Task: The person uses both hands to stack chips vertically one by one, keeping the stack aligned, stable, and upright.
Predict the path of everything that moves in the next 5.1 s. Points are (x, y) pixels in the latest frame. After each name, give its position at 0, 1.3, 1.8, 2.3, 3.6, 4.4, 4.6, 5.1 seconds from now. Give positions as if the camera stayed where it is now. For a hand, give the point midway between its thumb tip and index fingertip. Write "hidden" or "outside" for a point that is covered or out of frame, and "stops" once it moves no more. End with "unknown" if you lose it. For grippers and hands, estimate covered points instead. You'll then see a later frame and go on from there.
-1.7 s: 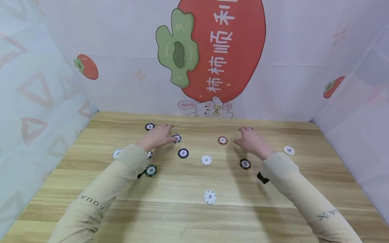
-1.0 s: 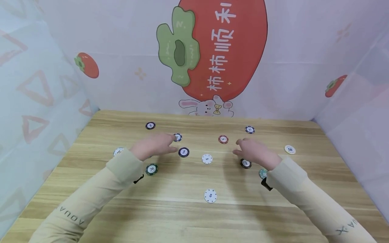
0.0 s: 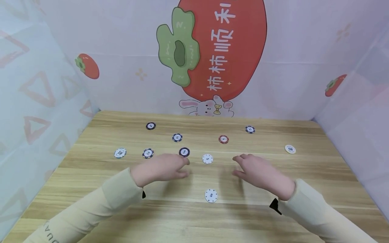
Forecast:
black 100 poker chip: (246, 163) (246, 163) (246, 162) (246, 162) (244, 164) (234, 174) (231, 176) (227, 179)
left hand: (186, 170) (208, 193) (208, 196) stops
right hand: (232, 167) (243, 164) (242, 165) (243, 163) (241, 162) (231, 173) (229, 174) (226, 176)

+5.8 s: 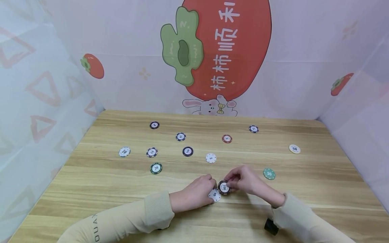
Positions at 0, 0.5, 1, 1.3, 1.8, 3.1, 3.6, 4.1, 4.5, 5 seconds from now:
black 100 poker chip: (224, 188) (221, 191) (218, 193) (217, 193) stops
right hand: (224, 184) (221, 188) (217, 190) (216, 190) (215, 191) (225, 181) (241, 175) (255, 173) (263, 174) (265, 175)

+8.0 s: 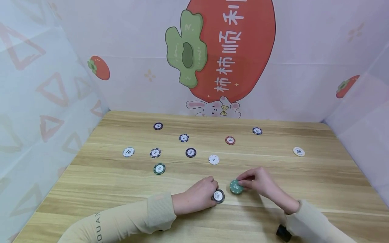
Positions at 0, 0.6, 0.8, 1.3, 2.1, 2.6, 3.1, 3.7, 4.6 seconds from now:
teal green 20 poker chip: (236, 187) (227, 191) (225, 193) (221, 194) stops
right hand: (235, 183) (227, 188) (225, 189) (221, 191) (218, 192) (218, 193) (226, 182) (249, 164) (275, 147)

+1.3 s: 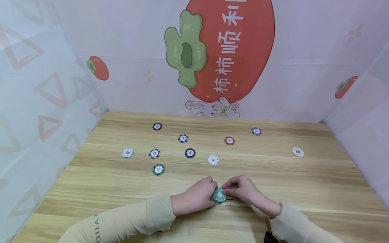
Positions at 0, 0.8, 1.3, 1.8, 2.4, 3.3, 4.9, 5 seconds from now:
right hand: (220, 192) (218, 193) (217, 193) (225, 183) (248, 164) (274, 148) (293, 150) (293, 150)

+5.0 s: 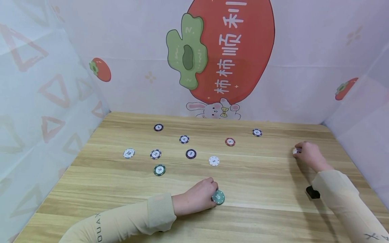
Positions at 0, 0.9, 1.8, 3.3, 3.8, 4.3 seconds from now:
cream 50 poker chip: (297, 151) (297, 155) (275, 157) (245, 169) (239, 174) (234, 176)
right hand: (294, 151) (294, 153) (271, 156) (242, 170) (238, 171) (234, 173)

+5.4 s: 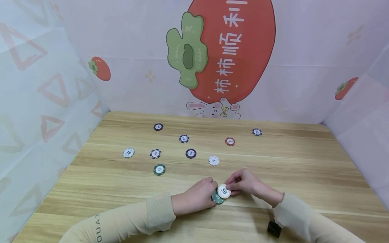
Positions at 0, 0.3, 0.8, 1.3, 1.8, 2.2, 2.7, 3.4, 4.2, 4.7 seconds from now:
right hand: (223, 188) (221, 191) (219, 193) (218, 193) (218, 186) (217, 176) (213, 168) (209, 162) (210, 162) (214, 162)

